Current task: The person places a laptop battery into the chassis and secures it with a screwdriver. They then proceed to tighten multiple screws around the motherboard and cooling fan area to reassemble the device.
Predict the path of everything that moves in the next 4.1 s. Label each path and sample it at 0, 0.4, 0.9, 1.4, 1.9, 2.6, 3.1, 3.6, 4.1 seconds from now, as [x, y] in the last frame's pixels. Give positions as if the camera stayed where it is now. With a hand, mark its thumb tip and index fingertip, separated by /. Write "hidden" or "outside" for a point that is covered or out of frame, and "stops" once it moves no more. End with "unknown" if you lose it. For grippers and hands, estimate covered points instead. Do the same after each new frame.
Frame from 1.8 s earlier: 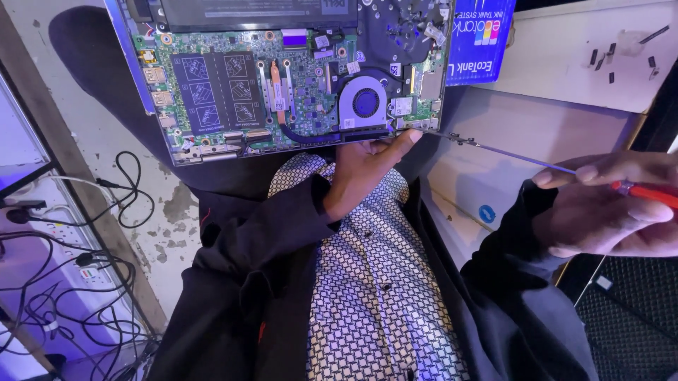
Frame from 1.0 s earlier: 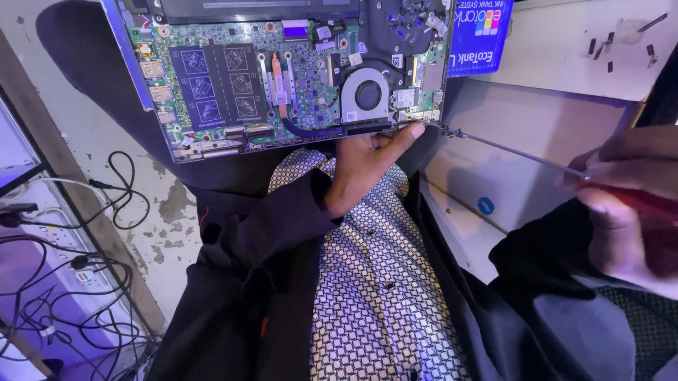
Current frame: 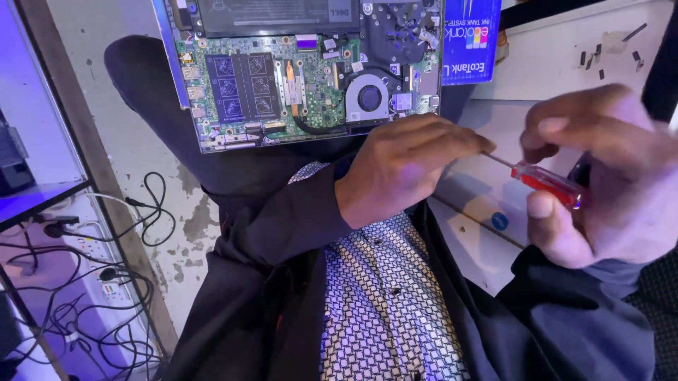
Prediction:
long screwdriver with red handle: [509, 165] [519, 112] [522, 120] [565, 127] [567, 125] [571, 109] [536, 1] outside outside
left hand: [458, 150]/[484, 145] [501, 135]/[506, 106] [503, 150]/[492, 91] [406, 146]/[412, 123] [407, 135]/[414, 122] [375, 99]/[358, 57] [368, 79]/[347, 27] [368, 73]/[348, 26] [368, 73]/[351, 23]
right hand: [523, 183]/[546, 123] [533, 93]/[552, 79] [538, 106]/[616, 66] outside/[641, 107] outside/[643, 108] outside/[653, 96] outside outside [508, 8]/outside

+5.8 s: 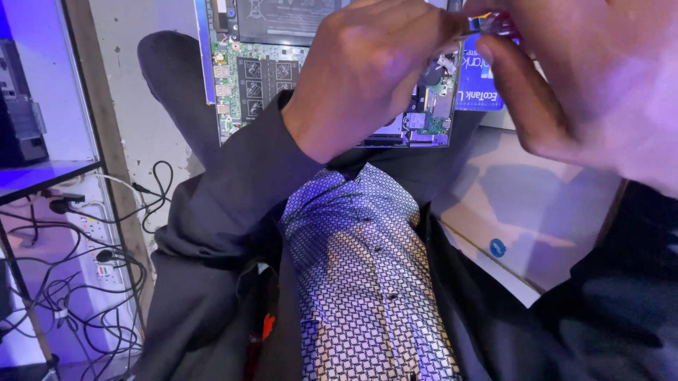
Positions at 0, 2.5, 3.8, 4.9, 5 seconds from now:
long screwdriver with red handle: [475, 26] [480, 34] [489, 47] [550, 74] [551, 98]
left hand: [445, 42]/[451, 32] [422, 51]/[445, 22] [378, 57]/[387, 53] [383, 74]/[386, 66] [384, 86]/[387, 80]
right hand: [483, 36]/[468, 8] [502, 47]/[478, 17] [484, 41]/[503, 9] [637, 59]/[621, 56] [649, 88]/[629, 84]

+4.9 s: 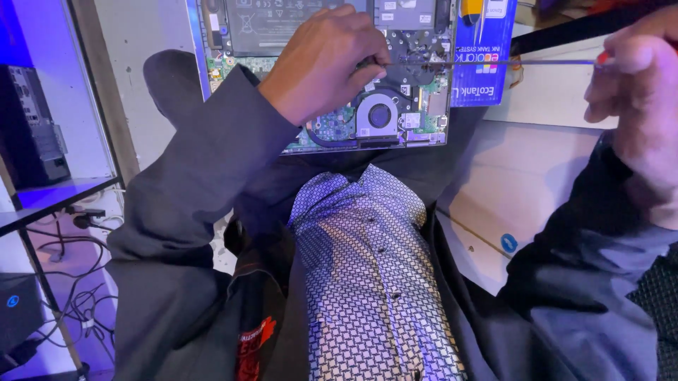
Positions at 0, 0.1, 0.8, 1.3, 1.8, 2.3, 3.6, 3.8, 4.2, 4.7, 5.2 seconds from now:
long screwdriver with red handle: [546, 61] [548, 86] [548, 204] [515, 216] [512, 215] [515, 215] [594, 170] [598, 168] [566, 172] [572, 179] [574, 180]
left hand: [375, 71]/[377, 63] [376, 83]/[378, 77] [373, 144]/[384, 124] [378, 178]/[377, 162] [374, 190]/[375, 179] [376, 190]/[386, 186] [427, 162]/[428, 150] [430, 160]/[432, 148] [437, 156]/[437, 141] [450, 188]/[445, 185] [514, 168]/[540, 154]
right hand: [633, 40]/[619, 38] [648, 69]/[628, 67] [659, 249]/[641, 216] [609, 241]/[596, 220] [600, 232]/[587, 220] [597, 236]/[586, 218] [660, 194]/outside [654, 197]/outside [600, 214]/[634, 181] [577, 182]/[624, 176] [593, 189]/[663, 163]

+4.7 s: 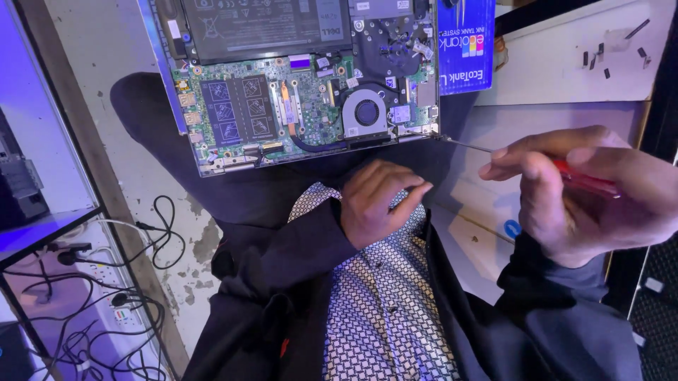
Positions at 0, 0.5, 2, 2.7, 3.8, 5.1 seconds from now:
long screwdriver with red handle: [524, 160] [528, 160] [527, 141] [531, 199] [529, 234] [540, 202]
left hand: [423, 182]/[415, 180] [476, 156]/[496, 138] [399, 189]/[391, 168] [417, 175]/[419, 174] [419, 176]/[423, 170] [422, 184]/[430, 176]
right hand: [530, 162]/[572, 151] [542, 167]/[599, 133] [552, 134]/[587, 130] [633, 227]/[637, 211] [580, 296]/[561, 249] [640, 227]/[603, 197]

